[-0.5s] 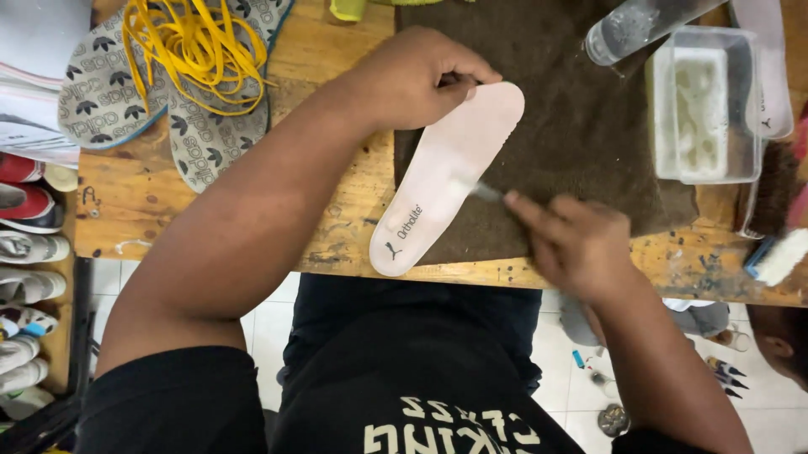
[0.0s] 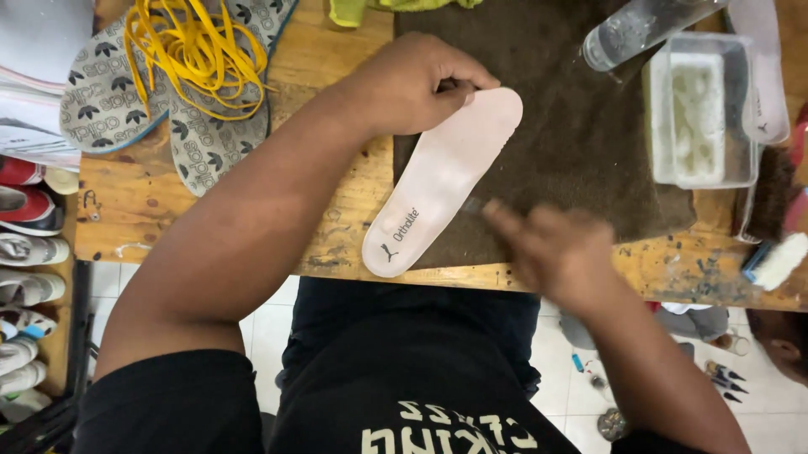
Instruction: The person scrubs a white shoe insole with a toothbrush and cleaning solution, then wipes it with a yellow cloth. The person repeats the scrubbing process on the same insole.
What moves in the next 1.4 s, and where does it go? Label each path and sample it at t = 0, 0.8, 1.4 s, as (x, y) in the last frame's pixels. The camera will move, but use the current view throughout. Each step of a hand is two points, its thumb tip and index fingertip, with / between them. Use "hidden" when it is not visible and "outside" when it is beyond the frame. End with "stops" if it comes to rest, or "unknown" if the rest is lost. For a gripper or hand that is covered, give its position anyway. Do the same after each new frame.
toothbrush: (477, 206) (483, 187) (474, 173)
right hand: (528, 224)/(497, 201) (518, 217)/(488, 193) (507, 211)/(472, 188)

